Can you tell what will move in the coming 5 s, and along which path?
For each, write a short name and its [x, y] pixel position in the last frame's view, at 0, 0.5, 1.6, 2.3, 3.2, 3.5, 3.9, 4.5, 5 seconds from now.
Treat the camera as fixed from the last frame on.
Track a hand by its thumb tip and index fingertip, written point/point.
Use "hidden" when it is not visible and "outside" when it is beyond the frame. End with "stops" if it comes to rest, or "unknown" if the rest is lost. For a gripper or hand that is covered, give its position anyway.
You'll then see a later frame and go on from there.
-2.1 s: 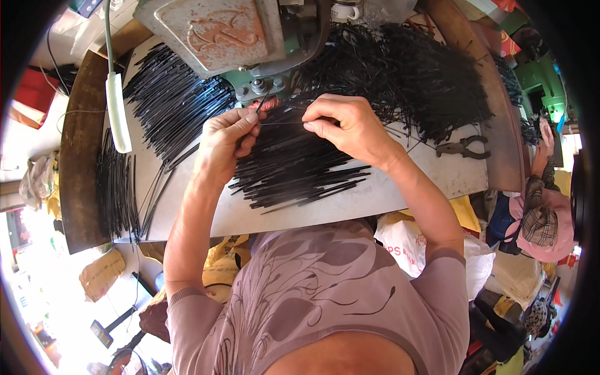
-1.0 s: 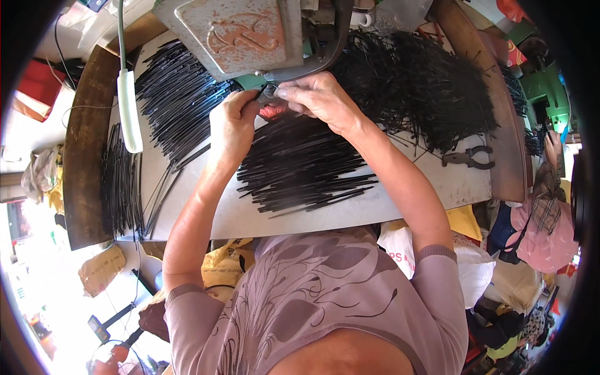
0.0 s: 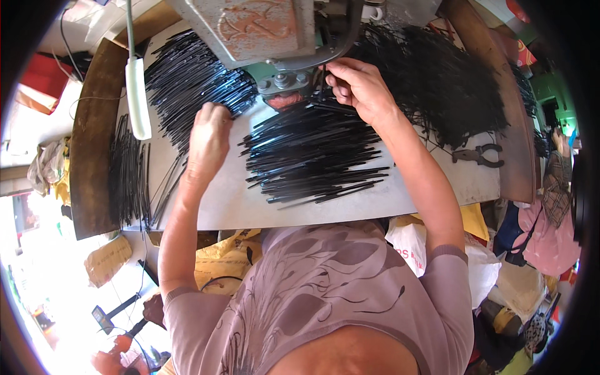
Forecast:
black folding umbrella rib: [322, 80] [327, 68] [315, 66] [315, 68] [285, 106] [288, 115] [281, 77] [290, 72] [277, 83]
left hand: [227, 120]/[227, 117] [255, 99]/[256, 87] [255, 100]/[257, 88] [246, 106]/[256, 85] [281, 121]/[277, 128] [283, 124]/[279, 129] [269, 94]/[278, 102] [255, 76]/[266, 81] [248, 84]/[257, 87]
right hand: [329, 65]/[323, 70] [316, 68]/[310, 67] [307, 65]/[304, 62] [314, 66]/[310, 63] [299, 85]/[295, 91] [310, 85]/[301, 89] [322, 58]/[310, 59] [323, 61]/[314, 61] [437, 100]/[435, 92]

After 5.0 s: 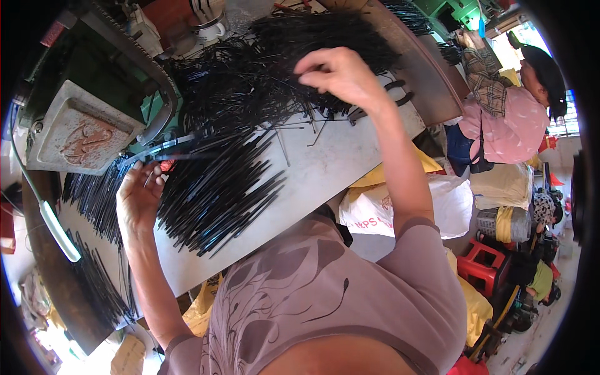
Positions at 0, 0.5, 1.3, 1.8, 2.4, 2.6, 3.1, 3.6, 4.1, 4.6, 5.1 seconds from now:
black folding umbrella rib: [157, 149] [156, 199] [163, 214] [164, 209] [162, 213] [170, 209] [174, 206] [173, 206] [171, 204] [170, 199] [127, 267]
thin black wire rod: hidden hidden [226, 163] [226, 165] [216, 178] [205, 186] [198, 193] [194, 192] [192, 195] [189, 201] hidden
left hand: [134, 165]/[144, 162] [142, 167]/[148, 170] [160, 182]/[153, 166] [160, 175]/[152, 159] [158, 178]/[158, 185] [160, 171]/[163, 177] [162, 164]/[164, 172] [159, 162]/[157, 167] [160, 159]/[151, 165] [158, 161]/[153, 162] [131, 273]/[121, 270]
right hand: [303, 79]/[300, 72] [309, 77]/[308, 69] [164, 145]/[169, 153] [158, 144]/[162, 151] [167, 152]/[173, 160] [160, 152]/[167, 162] [159, 151]/[164, 163] [157, 150]/[163, 162] [158, 149]/[161, 159] [215, 111]/[214, 114] [225, 95]/[223, 97]

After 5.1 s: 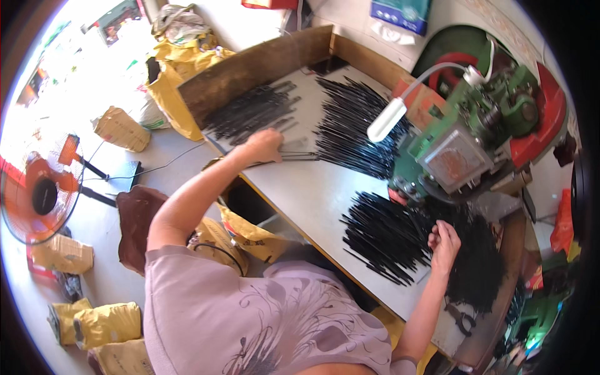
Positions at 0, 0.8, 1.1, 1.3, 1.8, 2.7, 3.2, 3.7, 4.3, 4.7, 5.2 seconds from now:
black folding umbrella rib: hidden hidden hidden hidden hidden [395, 182] [393, 186] [399, 183] [401, 182] [400, 182] [408, 200]
left hand: [276, 159]/[275, 147] [259, 112]/[259, 108] [293, 129]/[292, 125] [354, 167]/[357, 163] [386, 200]/[394, 198] [389, 185]/[391, 182] [383, 181]/[388, 179] [389, 185]/[394, 180] [392, 184]/[396, 179] [391, 185]/[395, 181] [406, 191]/[403, 194]
right hand: [442, 222]/[439, 221] [445, 221]/[443, 219] [443, 231]/[448, 221] [437, 223]/[441, 213] [446, 225]/[447, 222] [415, 203]/[409, 203] [427, 197]/[424, 193] [430, 196]/[427, 192] [432, 192]/[428, 192] [429, 193]/[426, 190] [425, 203]/[420, 201]

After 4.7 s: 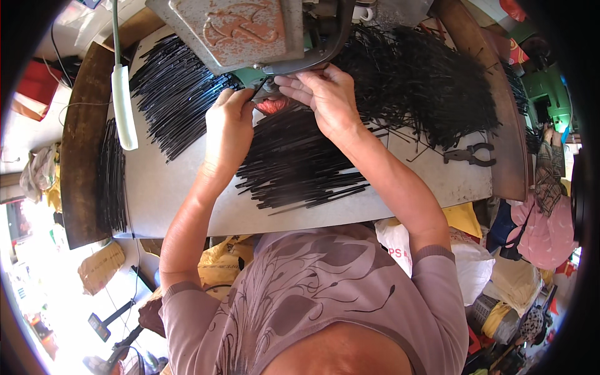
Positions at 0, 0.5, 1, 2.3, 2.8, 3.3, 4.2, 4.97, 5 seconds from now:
black folding umbrella rib: [257, 91] [282, 101] [323, 113] [299, 104] [280, 97] [263, 137] [272, 89] [276, 74] [276, 74]
left hand: [252, 104]/[252, 94] [267, 97]/[269, 102] [228, 118]/[227, 109] [249, 104]/[251, 89] [233, 122]/[238, 129] [267, 134]/[265, 152] [289, 138]/[276, 95] [240, 78]/[252, 83] [240, 78]/[251, 83]
right hand: [301, 65]/[296, 65] [305, 82]/[299, 84] [314, 98]/[312, 105] [285, 86]/[285, 98] [279, 88]/[286, 101] [290, 95]/[282, 101] [318, 66]/[306, 66] [311, 61]/[301, 60] [311, 61]/[301, 61]

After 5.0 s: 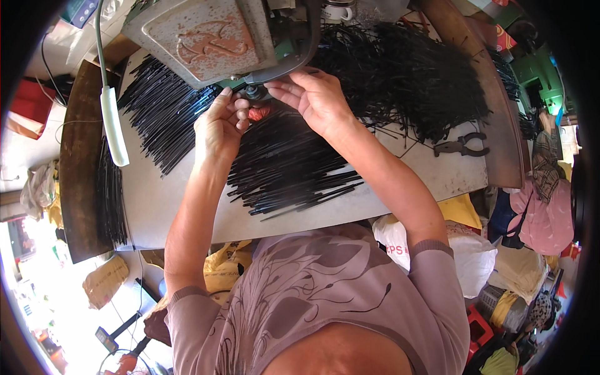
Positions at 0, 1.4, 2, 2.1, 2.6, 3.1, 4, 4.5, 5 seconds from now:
black folding umbrella rib: [258, 82] [259, 84] [270, 131] [258, 144] [246, 155] [241, 160] [230, 159] [231, 160] [226, 158]
thin black wire rod: hidden hidden hidden hidden hidden hidden [304, 139] [303, 140] [289, 153]
left hand: [223, 90]/[236, 94] [222, 95]/[232, 97] [225, 111]/[231, 105] [226, 114]/[229, 109] [232, 117]/[230, 119] [244, 121]/[243, 112] [246, 113]/[244, 96] [249, 112]/[245, 96] [245, 115]/[246, 120]
right hand: [291, 67]/[282, 68] [287, 70]/[278, 74] [388, 79]/[386, 73] [369, 80]/[370, 75] [355, 89]/[361, 87] [265, 100]/[265, 102] [262, 91]/[260, 99] [261, 92]/[262, 103] [261, 97]/[263, 109]

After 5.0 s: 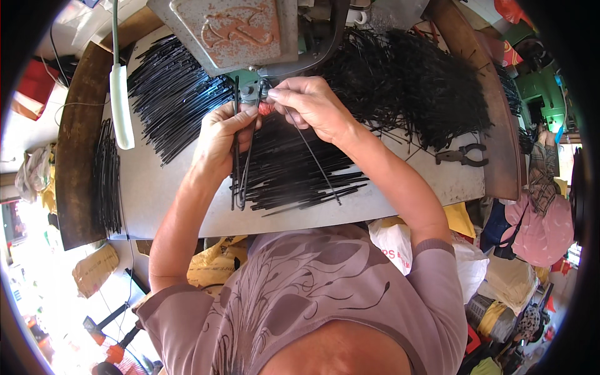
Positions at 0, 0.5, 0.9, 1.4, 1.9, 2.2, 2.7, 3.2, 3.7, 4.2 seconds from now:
black folding umbrella rib: [238, 147] [245, 144] [246, 143] [246, 145] [254, 143] [249, 142] [166, 183] stops
thin black wire rod: [307, 146] [291, 148] [288, 146] [290, 148] [282, 150] [277, 147] [159, 196] stops
left hand: [255, 107]/[255, 113] [259, 101]/[257, 107] [261, 100]/[258, 107] [261, 101]/[258, 108] [266, 97]/[254, 100] [255, 100]/[247, 102] [225, 125]/[224, 120] [259, 119]/[260, 113] [258, 131]/[260, 128] [270, 122]/[273, 126]
right hand: [273, 91]/[273, 103] [269, 88]/[266, 100] [269, 88]/[267, 100] [268, 90]/[269, 102] [268, 88]/[263, 99] [297, 88]/[295, 92] [337, 87]/[334, 82] [342, 87]/[338, 83] [305, 99]/[304, 96] [283, 108]/[291, 119]

